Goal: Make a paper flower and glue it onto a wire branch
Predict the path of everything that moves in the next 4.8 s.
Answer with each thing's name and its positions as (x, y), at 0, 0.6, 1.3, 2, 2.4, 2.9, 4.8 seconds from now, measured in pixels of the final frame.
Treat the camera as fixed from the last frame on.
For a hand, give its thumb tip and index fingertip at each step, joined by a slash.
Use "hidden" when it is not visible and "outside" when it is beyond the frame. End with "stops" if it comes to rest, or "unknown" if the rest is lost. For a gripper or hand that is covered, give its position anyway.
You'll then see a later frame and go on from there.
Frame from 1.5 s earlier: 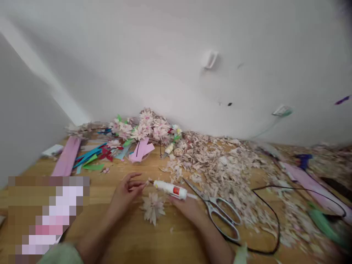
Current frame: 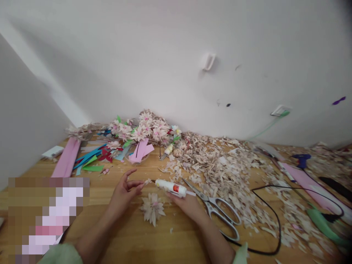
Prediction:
white hot glue gun: (173, 188) (176, 179) stops
pale pink paper flower: (152, 208) (152, 208) (154, 199) (161, 207) (165, 212) (165, 211) (156, 209)
small paper petal: (147, 182) (143, 180) (141, 178) (157, 197) hidden hidden hidden
left hand: (145, 184)/(136, 170) (142, 182)/(135, 169) (139, 180)/(131, 167) (147, 204)/(159, 195) (148, 209)/(167, 199) (148, 212)/(169, 203) (133, 181)/(139, 173)
right hand: (168, 193)/(168, 189) (176, 181)/(182, 169) (160, 199)/(159, 201) (166, 196)/(165, 203) (167, 196)/(167, 202) (167, 194)/(168, 202) (157, 197)/(161, 203)

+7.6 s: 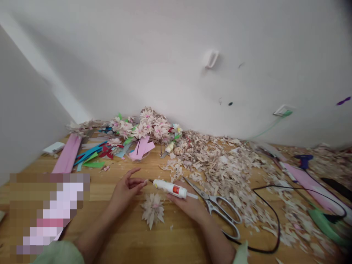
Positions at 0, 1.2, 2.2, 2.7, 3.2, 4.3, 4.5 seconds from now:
white hot glue gun: (172, 189) (171, 189) (171, 188) (176, 178) stops
pale pink paper flower: (153, 210) (153, 210) (153, 210) (153, 210) (151, 210) (163, 204) (163, 204)
small paper petal: (147, 181) (147, 183) (147, 182) (146, 181) (143, 183) stops
left hand: (147, 182)/(140, 169) (148, 183)/(141, 170) (147, 183)/(141, 170) (146, 182)/(139, 167) (142, 181)/(135, 167) (137, 181)/(131, 164) (138, 182)/(134, 165)
right hand: (168, 194)/(172, 195) (167, 194)/(170, 196) (168, 194)/(169, 194) (172, 183)/(175, 177) (152, 213)/(155, 203) (164, 191)/(161, 198) (162, 194)/(161, 197)

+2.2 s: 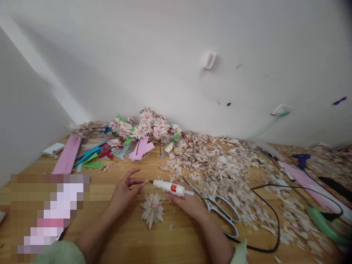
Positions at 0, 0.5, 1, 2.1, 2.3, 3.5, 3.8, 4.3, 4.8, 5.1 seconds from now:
white hot glue gun: (170, 188) (175, 178) stops
pale pink paper flower: (152, 209) (152, 209) (150, 210) (163, 203) (162, 203) (164, 207) (166, 209) (166, 210) (165, 206) (165, 205)
small paper petal: (146, 182) (146, 180) (143, 183) (139, 180) (141, 181) (159, 193) hidden hidden hidden hidden
left hand: (147, 182)/(140, 170) (146, 182)/(139, 167) (141, 181)/(135, 167) (137, 181)/(131, 164) (137, 182)/(133, 165) (147, 205)/(158, 194) (149, 206)/(164, 196) (149, 209)/(166, 197) (145, 214)/(164, 193) (146, 213)/(162, 190)
right hand: (167, 193)/(168, 193) (172, 183)/(174, 176) (152, 212)/(154, 202) (163, 191)/(161, 198) (162, 193)/(160, 196) (164, 198)/(166, 201) (165, 197)/(167, 202) (165, 197)/(167, 201) (166, 195)/(169, 199) (166, 194)/(169, 198)

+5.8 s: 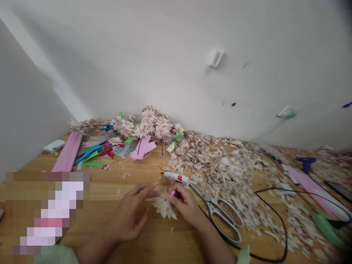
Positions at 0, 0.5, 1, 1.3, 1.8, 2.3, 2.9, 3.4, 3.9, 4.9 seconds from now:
white hot glue gun: (178, 178) (178, 178) (178, 178) (178, 178) (178, 178) (178, 178) (178, 178) (178, 178) (184, 180) (206, 183)
pale pink paper flower: (165, 205) (165, 204) (166, 199) (167, 199) (153, 211) (150, 213) (151, 212) stops
large silver scissors: (212, 205) (212, 205) (212, 205) (212, 205) (212, 205) (212, 205) (212, 205) (212, 205) (212, 205) (189, 196)
left hand: (147, 208)/(155, 183) (143, 182)/(155, 178) (142, 180)/(154, 180) (140, 178)/(148, 177) (105, 160)/(108, 155) (117, 196)/(124, 186) (123, 186)/(126, 181) (137, 173)/(141, 164) (136, 175)/(138, 164) (136, 175)/(140, 171)
right hand: (167, 195)/(170, 197) (163, 197)/(160, 196) (166, 190)/(161, 195) (167, 188)/(162, 196) (160, 211)/(159, 211) (157, 212)/(155, 213) (157, 216)/(158, 203) (191, 190)/(197, 182) (185, 191)/(187, 184) (206, 194)/(206, 186)

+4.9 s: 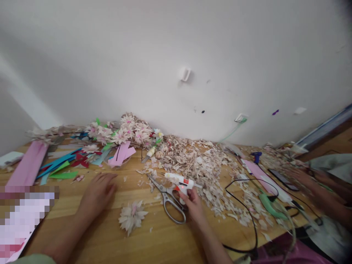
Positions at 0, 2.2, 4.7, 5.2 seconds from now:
white hot glue gun: (181, 182) (204, 193) stops
right hand: (182, 191)/(182, 184) (173, 149)/(173, 148) unknown

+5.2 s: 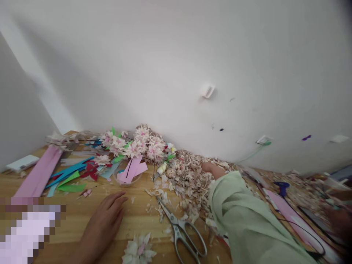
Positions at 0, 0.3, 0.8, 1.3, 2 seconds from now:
white paper piece: hidden hidden (171, 208) (171, 226) (166, 224)
left hand: (123, 207)/(128, 199) (123, 206)/(127, 198) (149, 219)/(149, 202) (171, 229)/(166, 210) (165, 217)/(163, 210)

